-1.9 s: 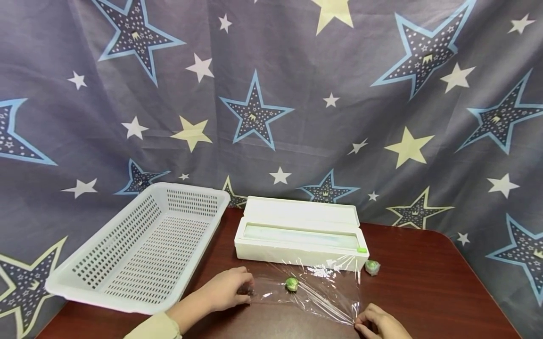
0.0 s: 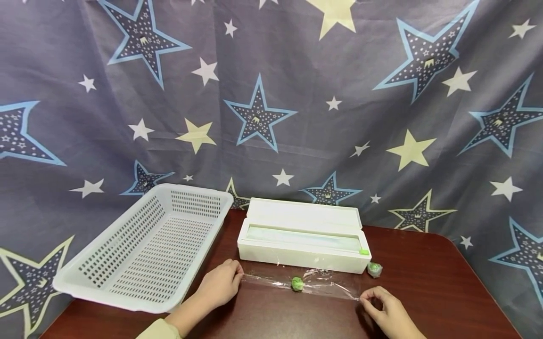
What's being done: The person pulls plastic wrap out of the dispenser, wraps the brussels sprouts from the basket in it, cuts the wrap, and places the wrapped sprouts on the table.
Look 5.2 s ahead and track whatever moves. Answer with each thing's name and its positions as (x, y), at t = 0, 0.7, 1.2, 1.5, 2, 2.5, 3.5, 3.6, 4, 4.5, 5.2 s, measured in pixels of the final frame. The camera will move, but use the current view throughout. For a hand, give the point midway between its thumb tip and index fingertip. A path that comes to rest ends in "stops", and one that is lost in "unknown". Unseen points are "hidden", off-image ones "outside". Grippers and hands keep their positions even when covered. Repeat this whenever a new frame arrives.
clear plastic wrap sheet: (306, 282) (305, 281) (306, 276) (306, 276) (306, 276) (306, 277) (307, 278) (307, 278) (307, 278) (307, 278) (285, 274)
left hand: (237, 275) (236, 267) (236, 267) (237, 268) (238, 269) (236, 269) (251, 272) (253, 272) (253, 273) (254, 273) (282, 263)
right hand: (354, 297) (349, 281) (349, 283) (348, 283) (348, 282) (348, 282) (349, 282) (349, 282) (349, 281) (349, 281) (365, 262)

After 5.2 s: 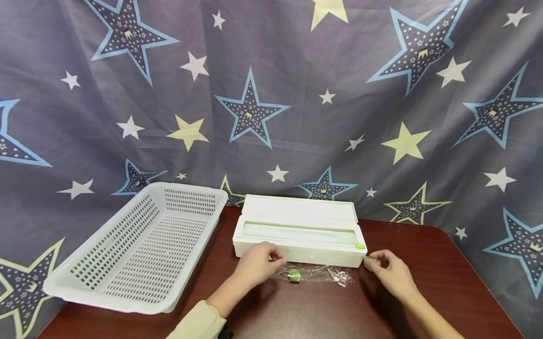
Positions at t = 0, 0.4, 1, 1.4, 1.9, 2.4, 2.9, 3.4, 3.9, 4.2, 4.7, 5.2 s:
green slide cutter tab: (361, 246) (361, 246) (361, 246) (360, 246) (361, 247) (361, 247) (361, 247) (360, 247) (337, 244) (326, 243) (296, 241) (266, 238)
left hand: (278, 260) (306, 251) (343, 243) (356, 244) (356, 246) (352, 246) (350, 246) (349, 246) (331, 244) (320, 243) (291, 239) (262, 238)
right hand: (361, 257) (349, 246) stops

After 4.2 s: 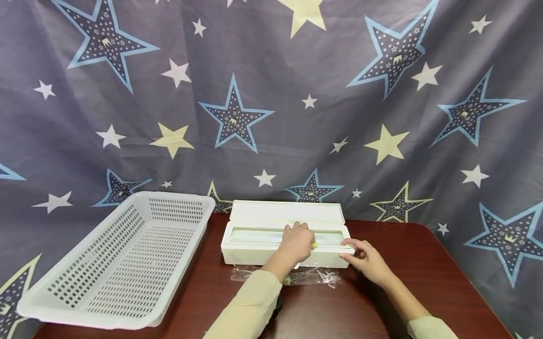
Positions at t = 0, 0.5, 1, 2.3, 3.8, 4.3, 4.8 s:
clear plastic wrap sheet: (302, 276) (302, 276) (302, 276) (302, 276) (289, 277) stops
green slide cutter tab: (314, 245) (284, 244) (255, 243) (228, 242) hidden (228, 242) (228, 242)
left hand: (308, 245) (279, 243) (251, 243) (222, 241) (232, 248) (229, 257) (226, 276)
right hand: (336, 249) (336, 249) (336, 249) (335, 249) (335, 254) (338, 263) (339, 280)

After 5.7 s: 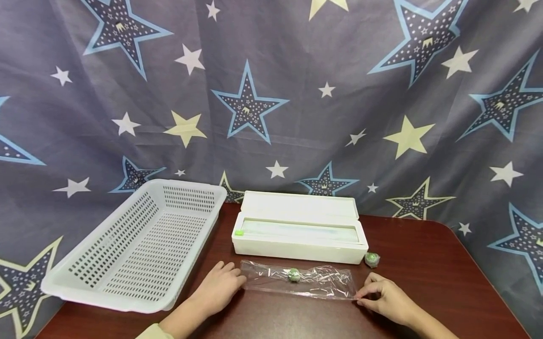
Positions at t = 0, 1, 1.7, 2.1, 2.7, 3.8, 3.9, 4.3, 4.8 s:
clear plastic wrap sheet: (302, 281) (302, 279) (302, 280) (302, 277) (304, 277) (296, 274) (296, 275) (302, 291) (305, 293)
left hand: (235, 285) (234, 287) (235, 289) (240, 283) (279, 271) (284, 272) (284, 274) (278, 279) (278, 268)
right hand: (349, 299) (348, 297) (355, 295) (352, 289) (321, 272) (292, 270) (293, 273) (290, 274) (285, 279)

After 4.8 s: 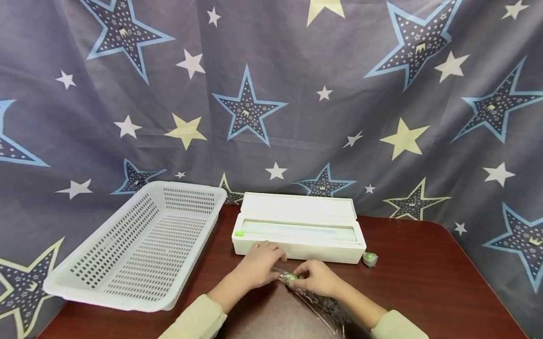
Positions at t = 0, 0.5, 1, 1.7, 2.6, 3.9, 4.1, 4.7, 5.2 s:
green brussels sprout: (290, 279) (298, 275) (299, 276) (312, 286) (309, 296) (310, 295) (310, 294) (308, 290) (308, 288)
clear plastic wrap sheet: (304, 292) (308, 288) (308, 289) (311, 297) (308, 301) (311, 305) (311, 308) (310, 308) (304, 313)
left hand: (277, 268) (281, 287) (294, 280) (302, 285) (304, 299) (301, 294) (302, 293) (300, 286) (301, 293)
right hand: (284, 279) (294, 273) (297, 275) (308, 282) (305, 287) (311, 290) (311, 284) (306, 284) (302, 288)

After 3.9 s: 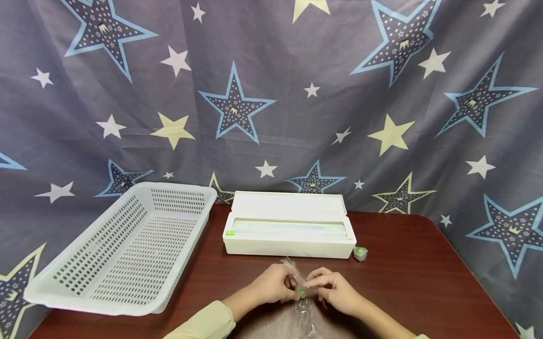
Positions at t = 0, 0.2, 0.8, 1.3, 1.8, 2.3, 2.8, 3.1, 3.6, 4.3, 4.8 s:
green brussels sprout: (302, 292) (302, 291) (300, 287) (300, 285) (298, 289) (303, 292) (305, 292) (305, 294) (306, 296) (311, 293) (314, 294)
clear plastic wrap sheet: (303, 301) (302, 304) (302, 304) (296, 309) (292, 310) (307, 311) (309, 313) (309, 313) (310, 312) (320, 309) (323, 309)
left hand: (293, 291) (294, 290) (292, 283) (293, 290) (289, 289) (293, 294) (295, 298) (292, 300) (294, 292) (304, 296) (308, 294)

